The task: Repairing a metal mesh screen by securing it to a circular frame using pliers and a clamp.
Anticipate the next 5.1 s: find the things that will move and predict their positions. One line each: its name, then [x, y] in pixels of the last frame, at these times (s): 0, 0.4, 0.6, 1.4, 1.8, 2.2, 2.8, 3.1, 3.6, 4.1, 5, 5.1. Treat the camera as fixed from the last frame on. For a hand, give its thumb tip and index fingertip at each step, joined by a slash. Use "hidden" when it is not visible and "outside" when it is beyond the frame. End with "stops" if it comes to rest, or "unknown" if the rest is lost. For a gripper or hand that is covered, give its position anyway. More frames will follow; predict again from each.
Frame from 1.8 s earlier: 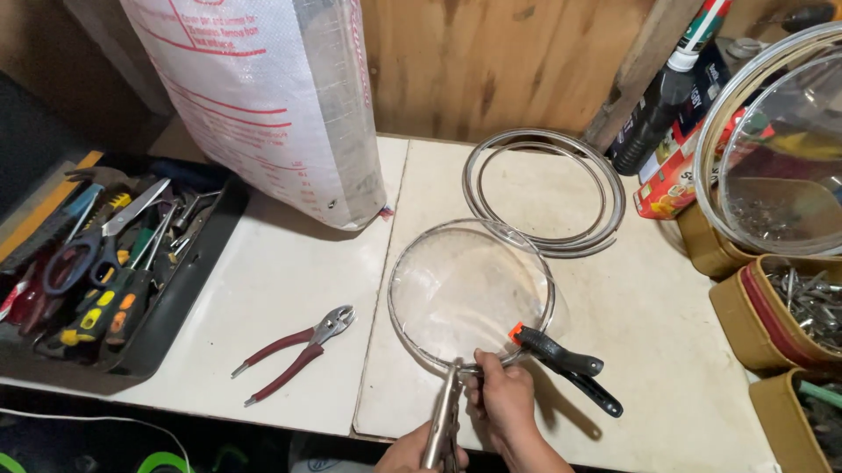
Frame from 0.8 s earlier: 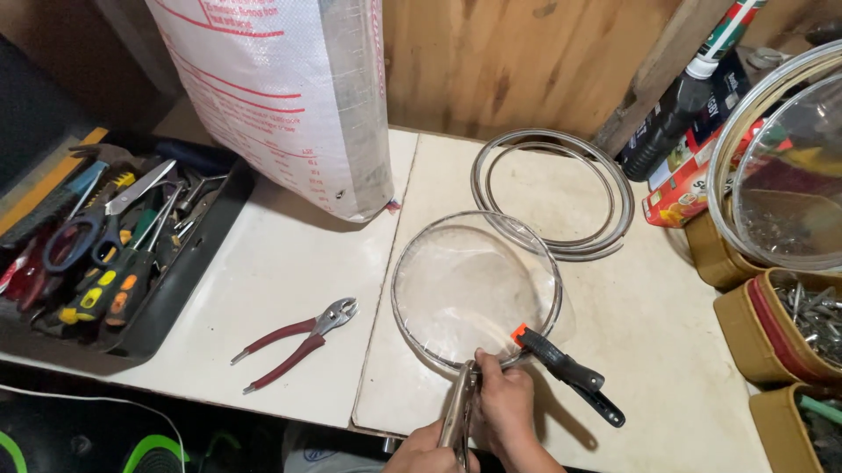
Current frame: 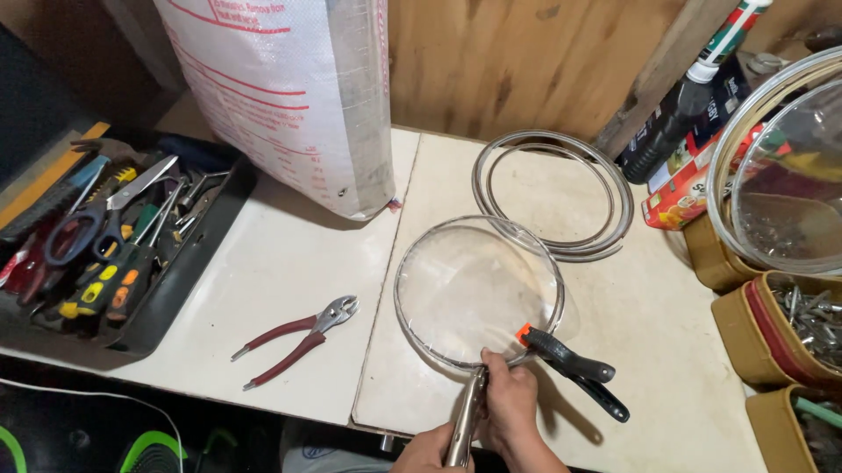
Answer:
silver locking pliers: [468, 418] [446, 418] [401, 418] [430, 417] [457, 414] [459, 415] [465, 418] stops
left hand: [468, 472]/[481, 440] [427, 465]/[436, 428] [395, 469]/[401, 417] outside/[452, 423] [471, 460]/[473, 408] [470, 464]/[470, 404] [470, 462]/[473, 403] [478, 458]/[481, 404] [475, 472]/[480, 399] [474, 460]/[483, 407] [476, 468]/[473, 394] outside/[473, 395]
right hand: [486, 350]/[491, 376] [480, 352]/[480, 387] [481, 348]/[486, 372] [482, 347]/[479, 374] [484, 345]/[489, 382] [483, 346]/[490, 381] [484, 346]/[487, 385] [485, 347]/[488, 384] [484, 351]/[481, 391] [484, 352]/[486, 389] [483, 351]/[482, 378] [482, 352]/[487, 385]

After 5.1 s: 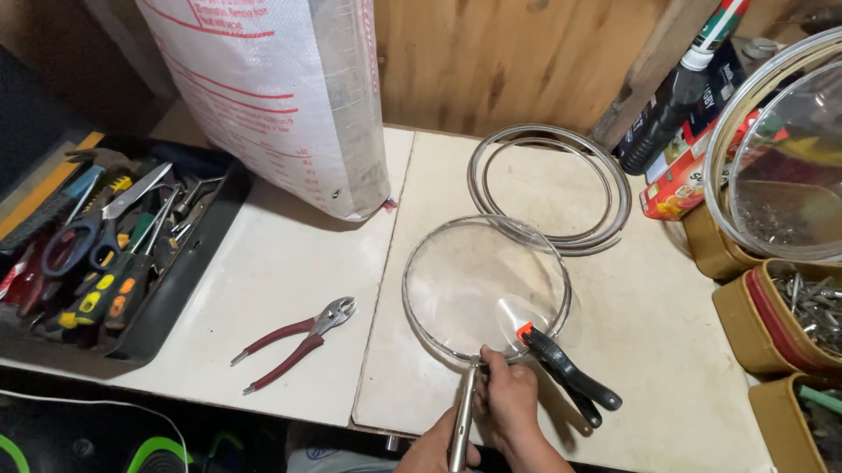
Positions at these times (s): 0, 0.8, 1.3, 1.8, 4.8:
silver locking pliers: [466, 418] [463, 416] [459, 415] [465, 416] [448, 407]
left hand: [478, 471]/[474, 392] [478, 467]/[477, 391] [466, 467]/[477, 401] [474, 461]/[476, 399] [445, 448]/[454, 444]
right hand: [482, 348]/[487, 381] [483, 347]/[485, 387] [481, 352]/[487, 389] [486, 352]/[487, 386] outside/[474, 471]

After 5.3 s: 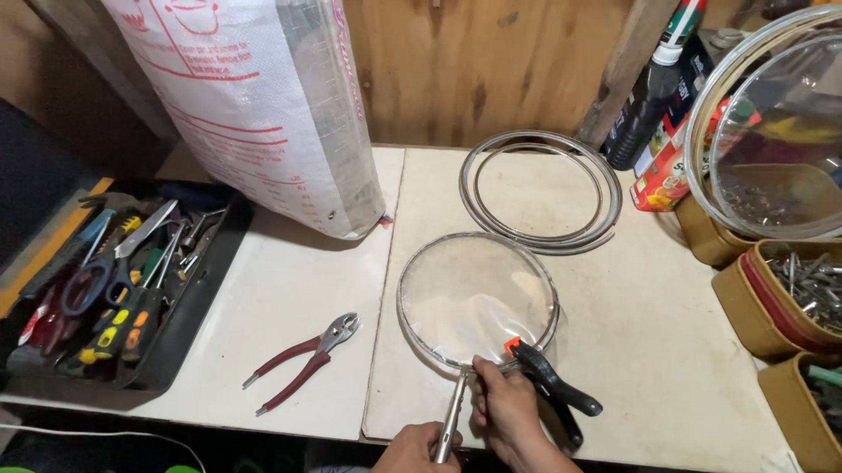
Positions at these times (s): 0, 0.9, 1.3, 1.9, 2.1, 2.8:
left hand: [450, 463]/[460, 446] outside/[469, 464] outside/[475, 458] [461, 466]/[474, 460] [464, 464]/[474, 458] outside/[474, 456]
right hand: [475, 357]/[483, 380] [479, 356]/[483, 380] [479, 356]/[482, 380] [482, 357]/[484, 384] [479, 357]/[482, 381] [483, 368]/[481, 402]

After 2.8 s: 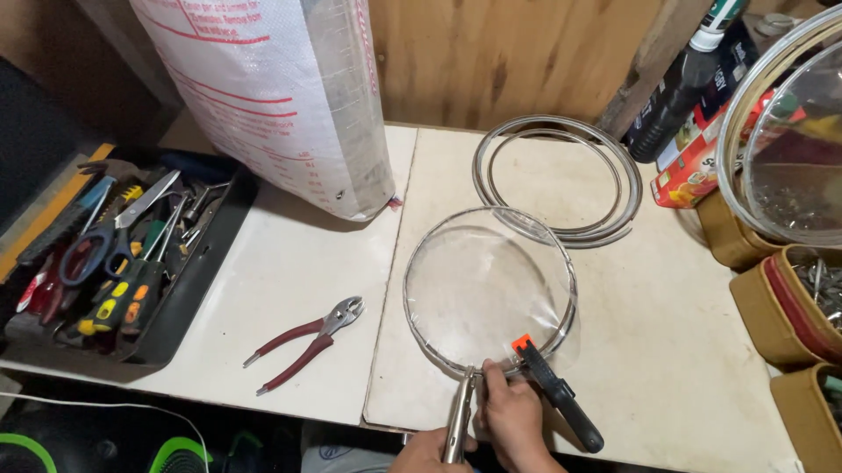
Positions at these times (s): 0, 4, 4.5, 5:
round metal frame with clear sheet and spring clamp: [489, 290] [510, 291] [522, 289] [515, 288]
left hand: [471, 472]/[473, 449] [466, 462]/outside [462, 440]/[461, 458] [452, 451]/[444, 462]
right hand: [487, 362]/[484, 397] [496, 378]/[484, 404] [489, 407]/[500, 385] [493, 404]/[494, 387]

